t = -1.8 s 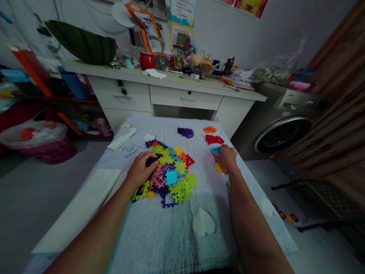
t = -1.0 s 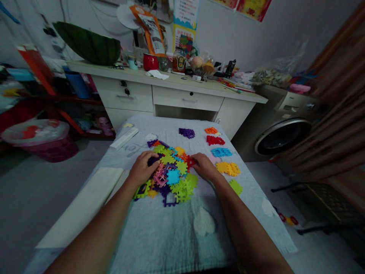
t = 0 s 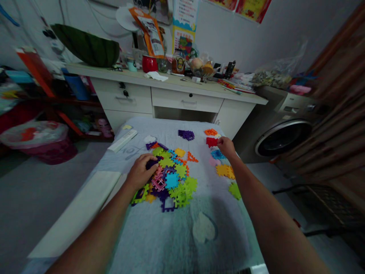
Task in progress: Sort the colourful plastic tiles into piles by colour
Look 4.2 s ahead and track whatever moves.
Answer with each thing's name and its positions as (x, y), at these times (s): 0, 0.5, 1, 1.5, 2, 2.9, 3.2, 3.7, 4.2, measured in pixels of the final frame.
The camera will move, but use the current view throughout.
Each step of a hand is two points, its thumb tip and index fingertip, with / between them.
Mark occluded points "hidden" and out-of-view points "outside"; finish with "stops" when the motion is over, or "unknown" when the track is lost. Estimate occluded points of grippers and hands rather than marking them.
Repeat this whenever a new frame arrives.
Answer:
orange triangular tile: (192, 158) (192, 158) (191, 157) (192, 154) (203, 137) (208, 131) stops
right hand: (220, 145)/(217, 144) (220, 142)/(218, 142) (193, 159)/(194, 157) (195, 156)/(194, 158) (207, 140)/(205, 139) (213, 132)/(211, 131) (208, 131)/(206, 129) (181, 157)/(177, 154) (190, 156)/(187, 156)

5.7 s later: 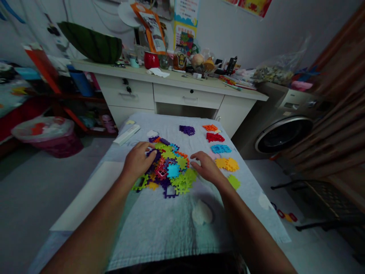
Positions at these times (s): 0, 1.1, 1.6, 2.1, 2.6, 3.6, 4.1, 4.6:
lime green square tile: (182, 162) (186, 161) (188, 159) (190, 159) (232, 173) (233, 182) (233, 180) (235, 182)
left hand: (155, 151)/(155, 149) (169, 144)/(167, 142) (163, 150)/(166, 149) (169, 179)/(165, 160) (168, 192)/(161, 167) (169, 188)/(163, 167) stops
right hand: (193, 162)/(190, 158) (190, 159)/(189, 157) (192, 158)/(191, 156) (194, 159)/(195, 157) (238, 170)/(237, 167) (231, 184)/(235, 175) (224, 181)/(225, 172) (197, 184)/(194, 172)

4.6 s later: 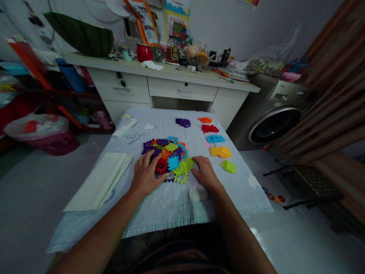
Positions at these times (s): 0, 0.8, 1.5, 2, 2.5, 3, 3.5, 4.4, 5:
lime green square tile: (189, 163) (220, 163) (223, 165) (223, 165) (223, 165) (223, 165) hidden hidden hidden
lime green cut-out tile: (181, 170) (181, 170) (183, 169) (184, 170) (189, 167) (188, 168) (220, 166) stops
right hand: (194, 170)/(191, 160) (226, 171)/(224, 161) (190, 180)/(189, 163) (186, 178)/(185, 163) (191, 175)/(190, 161) (189, 175)/(190, 161) (221, 171)/(222, 160) (191, 170)/(188, 166) (194, 170)/(197, 158)

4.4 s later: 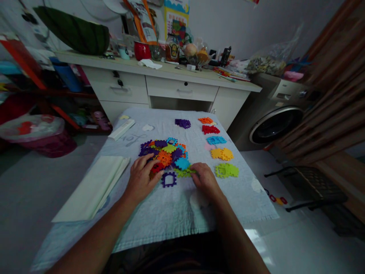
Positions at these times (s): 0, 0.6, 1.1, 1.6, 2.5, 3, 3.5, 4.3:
lime green cut-out tile: (188, 171) (193, 167) (205, 165) (236, 169) stops
solid light blue square tile: (182, 163) (182, 163) (182, 163) (182, 163) (179, 166) (181, 165) (189, 163) (200, 151)
right hand: (192, 174)/(188, 170) (194, 173)/(197, 161) (208, 172)/(207, 163) (236, 172)/(238, 169) (187, 172)/(179, 168) (187, 169)/(183, 169) (197, 161)/(195, 161) (202, 158)/(202, 146)

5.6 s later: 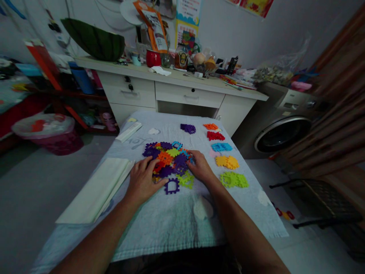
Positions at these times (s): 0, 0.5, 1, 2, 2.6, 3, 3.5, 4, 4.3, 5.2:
light blue cut-out tile: (188, 156) (187, 154) (194, 152) (217, 145) (219, 145) (219, 145) (219, 145) (219, 145) (219, 145) hidden
orange cut-out square tile: hidden hidden (189, 154) (189, 154) (190, 154) (196, 152) (197, 155) (195, 157) (195, 156) (200, 140)
heap of mixed-colour plastic tiles: (167, 163) (169, 164) (169, 164) (169, 164) (171, 164) (172, 163) (172, 163) (172, 160) (172, 157) (171, 160)
left hand: (166, 178)/(160, 161) (167, 178)/(164, 163) (163, 174)/(158, 161) (166, 177)/(158, 161) (166, 180)/(163, 163) (166, 178)/(162, 162) (174, 192)/(168, 162) (180, 180)/(175, 158) (179, 167)/(173, 148) (163, 143)/(161, 139)
right hand: (188, 162)/(186, 153) (192, 161)/(188, 159) (201, 158)/(199, 155) (217, 148)/(216, 145) (191, 157)/(189, 154) (201, 152)/(199, 150) (199, 161)/(197, 150) (198, 164)/(194, 154) (196, 164)/(195, 156) (203, 146)/(203, 142)

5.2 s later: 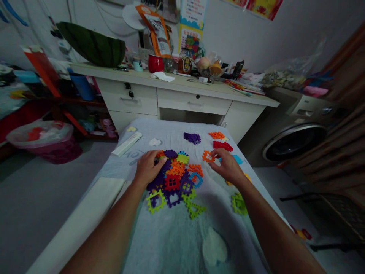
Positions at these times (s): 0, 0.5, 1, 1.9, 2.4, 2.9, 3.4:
orange cut-out square tile: (209, 157) (215, 135) (211, 135) (215, 136) stops
lime green square tile: (182, 159) (182, 159) (182, 159) (183, 158) (201, 155) (238, 190) (237, 202)
left hand: (165, 158)/(163, 153) (166, 158)/(163, 154) (165, 158)/(162, 154) (164, 158)/(163, 148) (164, 160)/(166, 154) (167, 162)/(166, 159) (165, 168)/(166, 161)
right hand: (211, 163)/(211, 157) (218, 137)/(218, 134) (215, 136)/(214, 134) (186, 166)/(181, 154) (208, 163)/(199, 151) (245, 205)/(235, 187) (244, 219)/(235, 198)

